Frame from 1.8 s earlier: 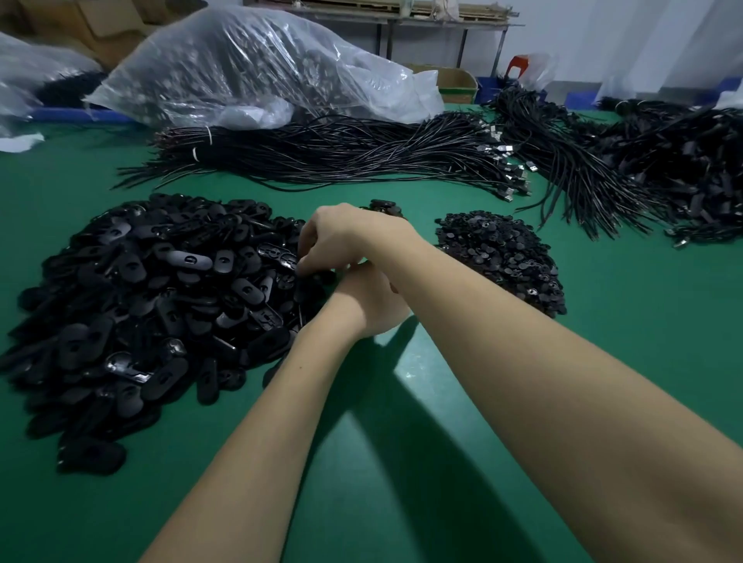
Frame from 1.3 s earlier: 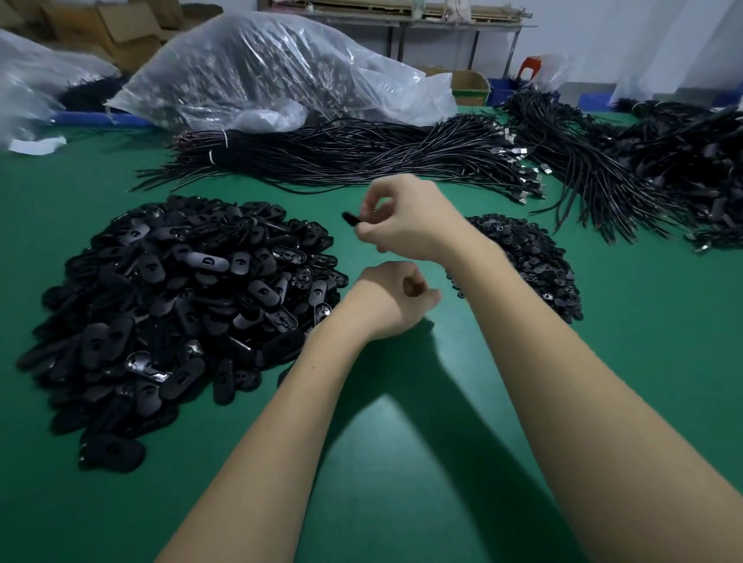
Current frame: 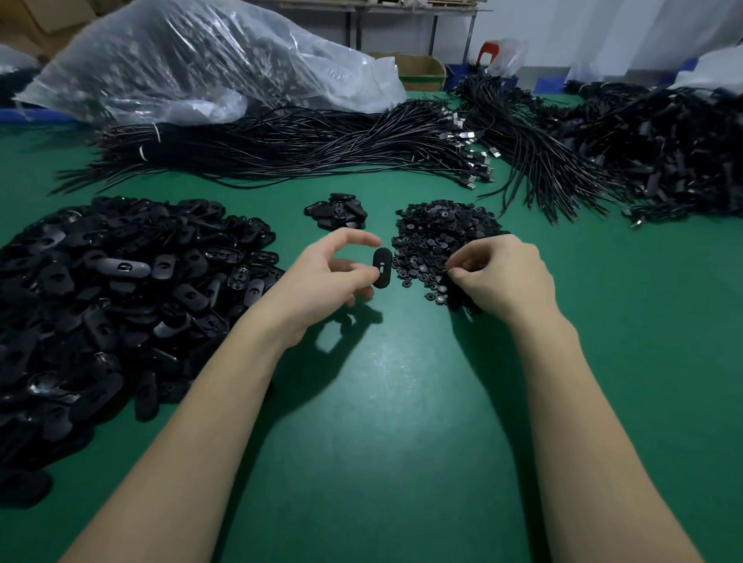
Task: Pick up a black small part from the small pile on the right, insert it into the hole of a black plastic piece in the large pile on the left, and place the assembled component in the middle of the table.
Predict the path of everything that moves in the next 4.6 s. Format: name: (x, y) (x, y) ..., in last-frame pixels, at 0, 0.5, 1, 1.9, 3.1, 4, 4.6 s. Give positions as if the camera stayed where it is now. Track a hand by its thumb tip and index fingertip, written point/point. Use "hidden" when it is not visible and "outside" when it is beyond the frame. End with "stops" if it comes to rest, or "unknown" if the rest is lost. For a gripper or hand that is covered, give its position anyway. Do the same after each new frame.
black oval plastic piece: (382, 267) (377, 261) (374, 249) (375, 253) (373, 255) (367, 265) (366, 276)
small black button insert: (448, 274) (409, 245) (386, 248) hidden hidden hidden hidden
left hand: (373, 269)/(382, 248) (365, 256)/(364, 254) (368, 247)/(365, 244) (375, 259)/(369, 257) (370, 257)/(368, 255) (369, 270)/(371, 265) (366, 281)/(368, 278)
right hand: (454, 268)/(445, 264) (414, 245)/(410, 243) (394, 255)/(390, 248) (382, 253)/(386, 244) (378, 258)/(383, 255) (376, 270)/(381, 270) (367, 279)/(378, 279)

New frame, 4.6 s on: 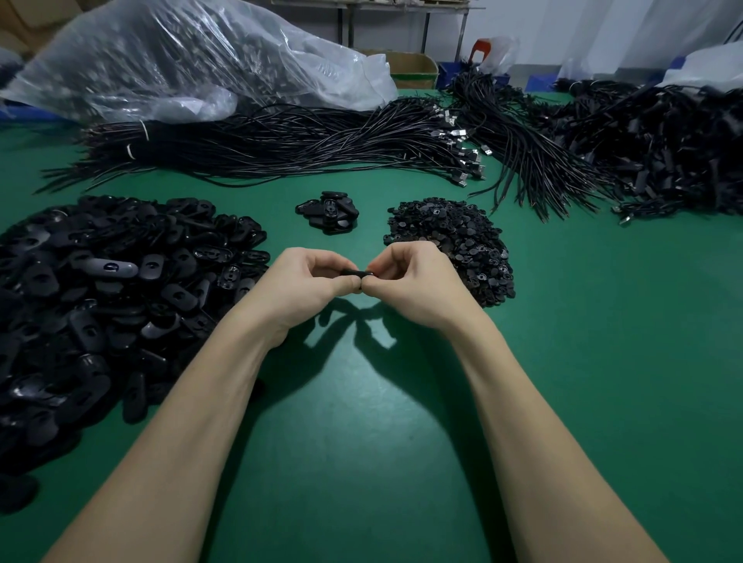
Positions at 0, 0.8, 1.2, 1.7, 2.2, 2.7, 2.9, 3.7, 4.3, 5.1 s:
black oval plastic piece: (358, 274) (331, 201) hidden hidden hidden hidden hidden hidden hidden hidden
black oval plastic piece: hidden hidden hidden hidden (306, 221) (387, 279) (376, 272) (372, 254) (363, 257) (353, 255)
left hand: (358, 279)/(359, 276) (358, 268)/(344, 274) (360, 277)/(346, 283) unknown
right hand: (359, 277)/(369, 277) (337, 192)/(342, 183) (273, 224)/(275, 228) (251, 271)/(252, 259) (320, 218)/(314, 213) (396, 274)/(382, 265) (385, 268)/(380, 260) (381, 255)/(383, 239) (412, 252)/(403, 252) (396, 278)/(400, 268)

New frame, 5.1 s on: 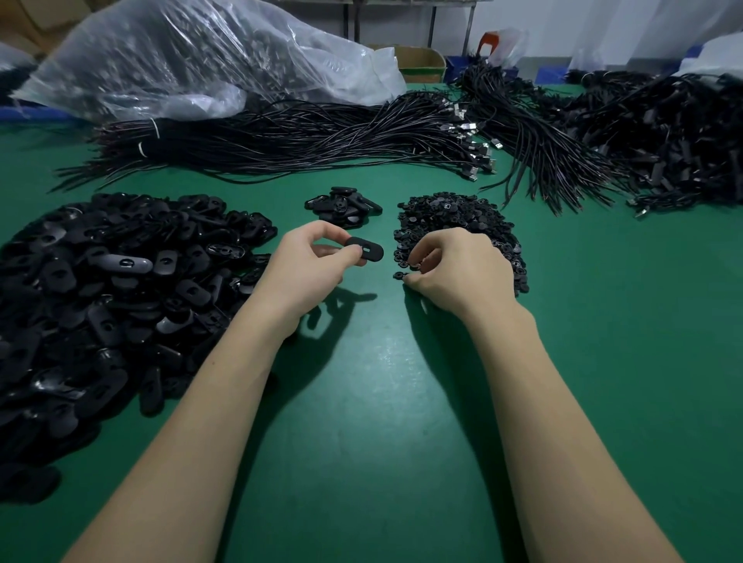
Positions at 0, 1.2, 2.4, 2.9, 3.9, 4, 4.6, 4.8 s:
small black button insert: (406, 269) (393, 246) (382, 245) hidden hidden hidden hidden hidden
left hand: (356, 242)/(354, 239) (363, 244)/(360, 242) (373, 250)/(368, 243) (375, 252)/(371, 246) (377, 246)/(379, 248) (377, 245)/(379, 243) (378, 261)/(377, 257) (380, 264)/(380, 259)
right hand: (408, 273)/(411, 263) (399, 249)/(394, 247) (384, 245)/(385, 243) (381, 245)/(390, 240) (390, 251)/(390, 248) (391, 252)/(388, 248) (384, 262)/(385, 256) (382, 262)/(384, 256)

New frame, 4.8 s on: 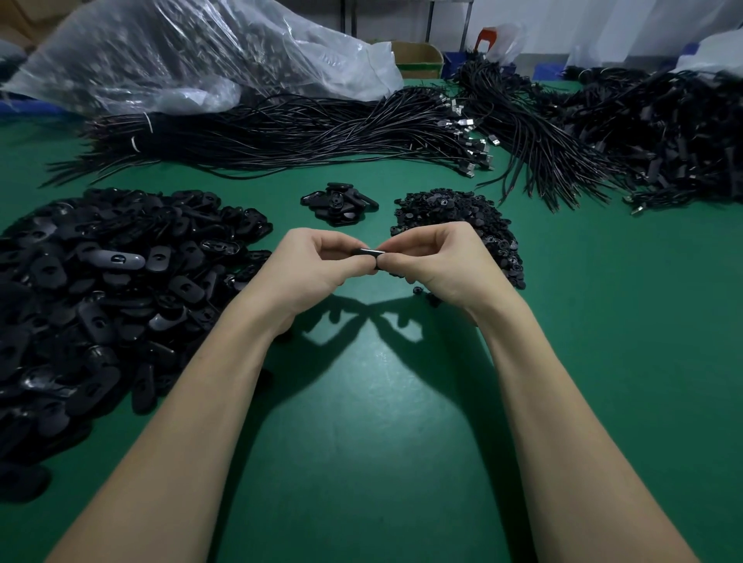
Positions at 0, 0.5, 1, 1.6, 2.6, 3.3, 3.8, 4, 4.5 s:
black oval plastic piece: (370, 253) (365, 263) (362, 255) (348, 196) hidden hidden hidden hidden hidden
black oval plastic piece: hidden hidden hidden hidden hidden (430, 222) (387, 268) (384, 265) (373, 258)
left hand: (376, 260)/(376, 255) (372, 267)/(372, 268) (369, 253)/(365, 251) (364, 251)/(355, 263) (364, 269)/(353, 259) (380, 257)/(370, 246) (391, 275)/(398, 258) (394, 272)/(401, 258) (379, 259)/(379, 251)
right hand: (378, 258)/(380, 252) (376, 267)/(377, 265) (377, 260)/(368, 254) (355, 183)/(359, 181) (251, 277)/(264, 263) (420, 231)/(420, 234) (395, 263)/(391, 243) (394, 263)/(389, 247) (409, 256)/(408, 251)

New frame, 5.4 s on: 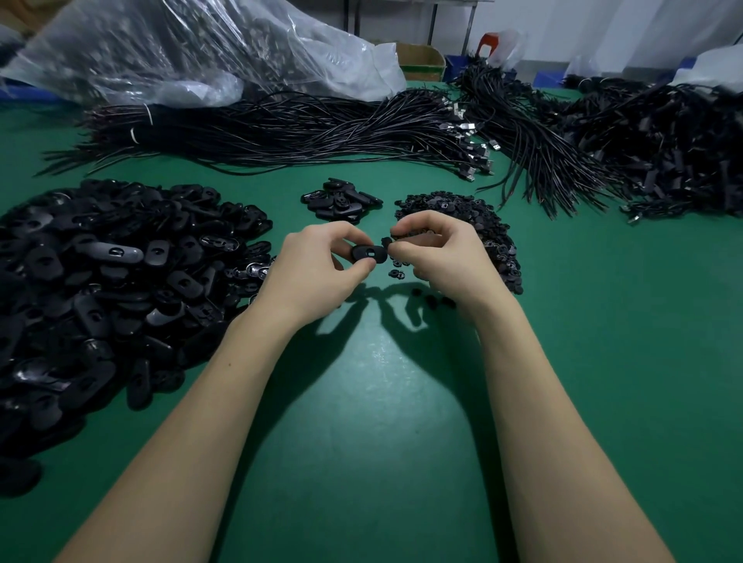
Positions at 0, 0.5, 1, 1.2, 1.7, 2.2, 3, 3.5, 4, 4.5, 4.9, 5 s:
black oval plastic piece: (368, 253) (368, 254) (369, 255) (369, 255) (370, 255) (370, 255) (370, 256) (378, 252) (375, 241) stops
small black button insert: hidden hidden hidden hidden (411, 257) (381, 248) hidden hidden hidden hidden hidden hidden
left hand: (374, 257)/(373, 246) (372, 255)/(371, 247) (374, 257)/(374, 248) (373, 257)/(373, 248) (374, 256)/(373, 247) (379, 259)/(376, 246) (384, 262)/(377, 252) (391, 260)/(390, 246) (376, 248)/(383, 233) (368, 242)/(366, 233) stops
right hand: (394, 249)/(393, 237) (433, 257)/(418, 249) (426, 249)/(406, 248) (426, 252)/(408, 248) (418, 256)/(406, 253) (388, 251)/(384, 247) (383, 257)/(380, 250) (388, 262)/(392, 243) (387, 241)/(389, 236) (391, 229)/(392, 232) (385, 232)/(386, 234) (384, 232)/(385, 235)

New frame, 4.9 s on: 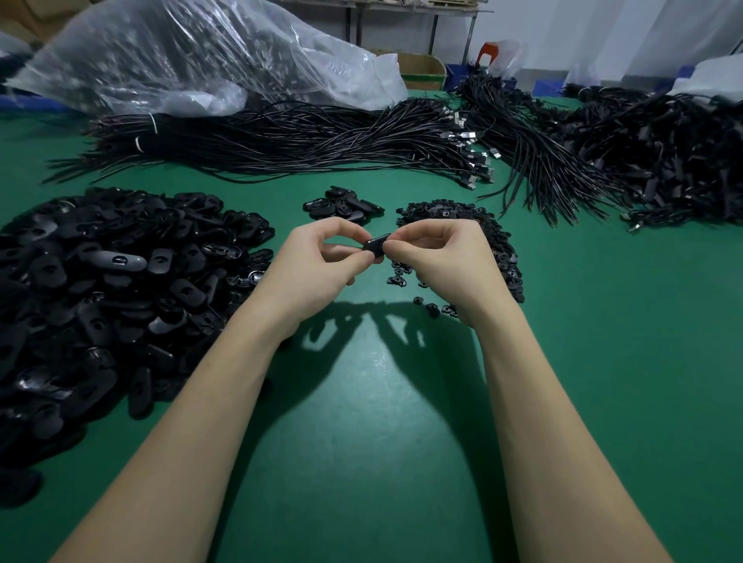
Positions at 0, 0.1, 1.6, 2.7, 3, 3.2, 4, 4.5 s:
black oval plastic piece: (376, 245) (376, 245) (376, 250) (367, 258) (369, 254) (363, 260) (339, 206) hidden
left hand: (371, 250)/(371, 240) (372, 250)/(372, 241) (365, 245)/(369, 243) (372, 261)/(374, 260) (373, 256)/(373, 255) (362, 252)/(362, 244) (371, 268)/(368, 266) unknown
right hand: (386, 241)/(387, 243) (385, 241)/(386, 243) (385, 251)/(384, 249) (373, 264)/(380, 266) (378, 258)/(381, 254) (375, 269)/(371, 252) (346, 200)/(344, 196) (259, 288)/(272, 268)

